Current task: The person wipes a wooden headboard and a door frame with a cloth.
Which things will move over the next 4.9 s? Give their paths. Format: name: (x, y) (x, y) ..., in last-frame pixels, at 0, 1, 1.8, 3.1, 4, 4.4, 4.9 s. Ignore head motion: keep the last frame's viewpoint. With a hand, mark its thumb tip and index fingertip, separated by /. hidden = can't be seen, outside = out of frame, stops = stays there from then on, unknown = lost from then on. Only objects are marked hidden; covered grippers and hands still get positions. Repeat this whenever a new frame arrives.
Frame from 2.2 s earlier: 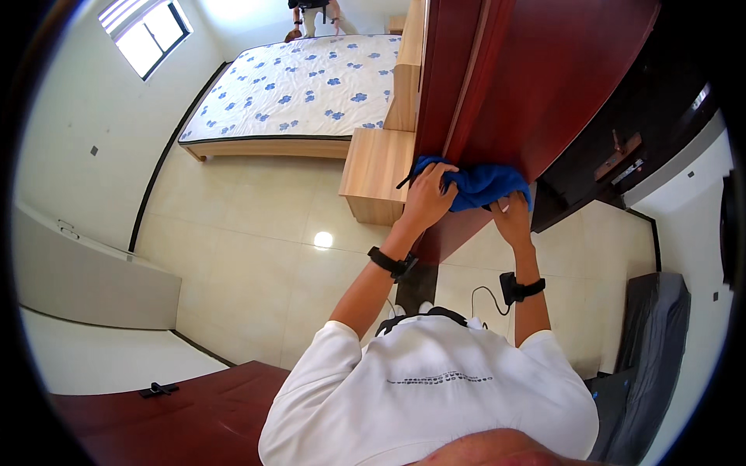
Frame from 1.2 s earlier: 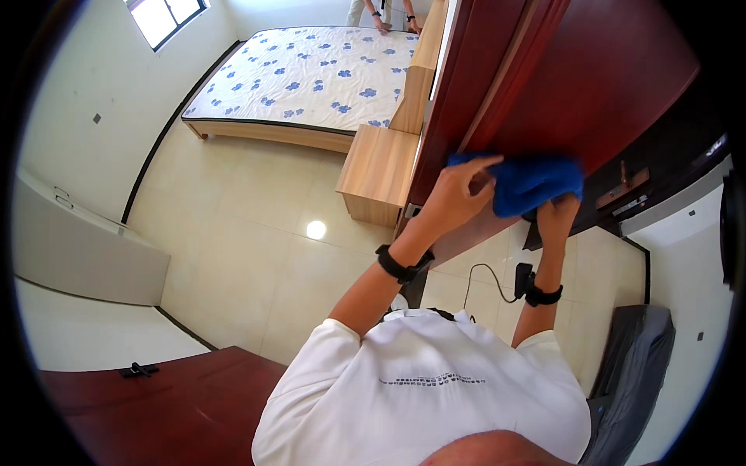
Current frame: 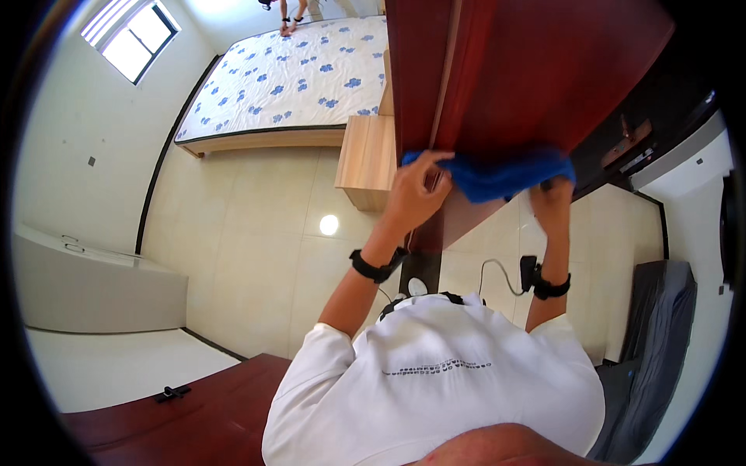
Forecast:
blue cleaning cloth: (492, 178) (515, 104) (479, 194) (490, 169) (429, 148) (412, 182) (403, 154)
left hand: (448, 173)/(449, 153) (484, 94)/(439, 29) (451, 192)/(405, 158) (471, 145)/(407, 89) (397, 140)/(382, 87) (387, 167)/(382, 123) (374, 137)/(381, 105)
right hand: (528, 175)/(531, 169) (568, 148)/(592, 126) (516, 207)/(528, 203) (531, 183)/(546, 189) (469, 148)/(465, 145) (439, 185)/(439, 185) (423, 166)/(424, 165)

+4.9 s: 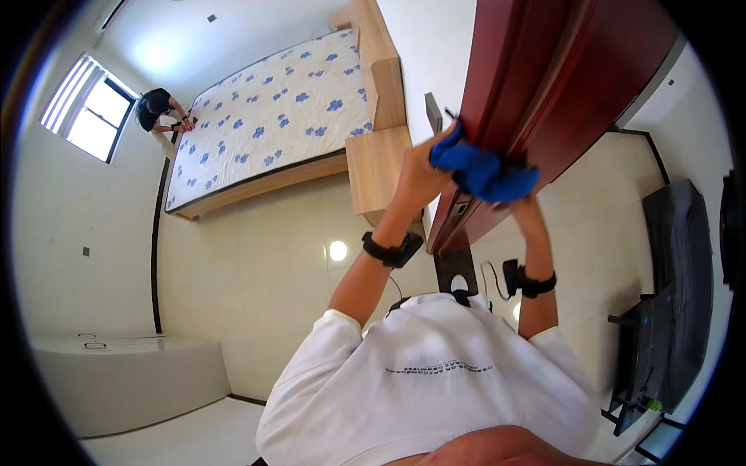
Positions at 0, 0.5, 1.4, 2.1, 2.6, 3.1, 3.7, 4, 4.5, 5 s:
blue cleaning cloth: (478, 170) (478, 189) (460, 170) (455, 163) (455, 156) (461, 136) (506, 156) (471, 181) (457, 188) (508, 160)
left hand: (451, 160)/(449, 123) (452, 192)/(439, 146) (415, 165)/(431, 135) (414, 154)/(428, 106) (427, 140)/(435, 142) (429, 152)/(429, 125) (449, 160)/(436, 112) (439, 185)/(423, 152) (443, 196)/(437, 170) (466, 151)/(453, 115)
right hand: (495, 176)/(491, 175) (494, 181)/(493, 172) (469, 195)/(478, 181) (454, 176)/(465, 149) (451, 156)/(477, 155) (470, 131)/(491, 130) (556, 144)/(576, 137) (505, 170)/(512, 154) (466, 189)/(466, 191) (562, 149)/(557, 143)

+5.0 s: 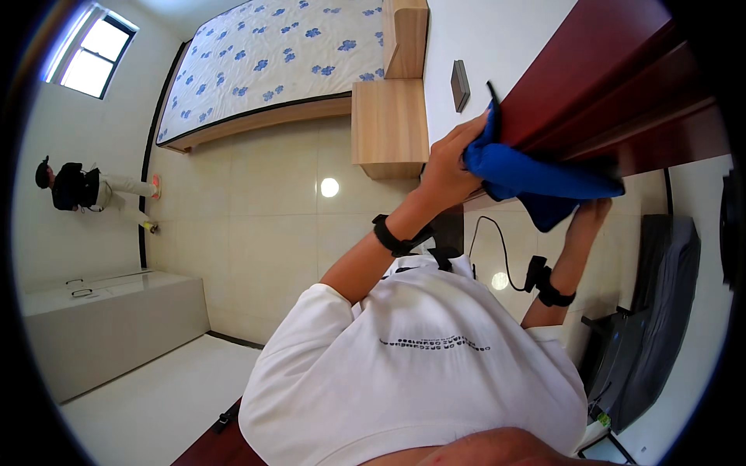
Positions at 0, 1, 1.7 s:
blue cleaning cloth: (535, 178) (425, 195) (309, 84)
left hand: (492, 159)/(489, 114) (401, 200)/(409, 180) (289, 84)/(289, 83)
right hand: (594, 180)/(591, 171) (442, 197)/(444, 192) (337, 78)/(343, 86)

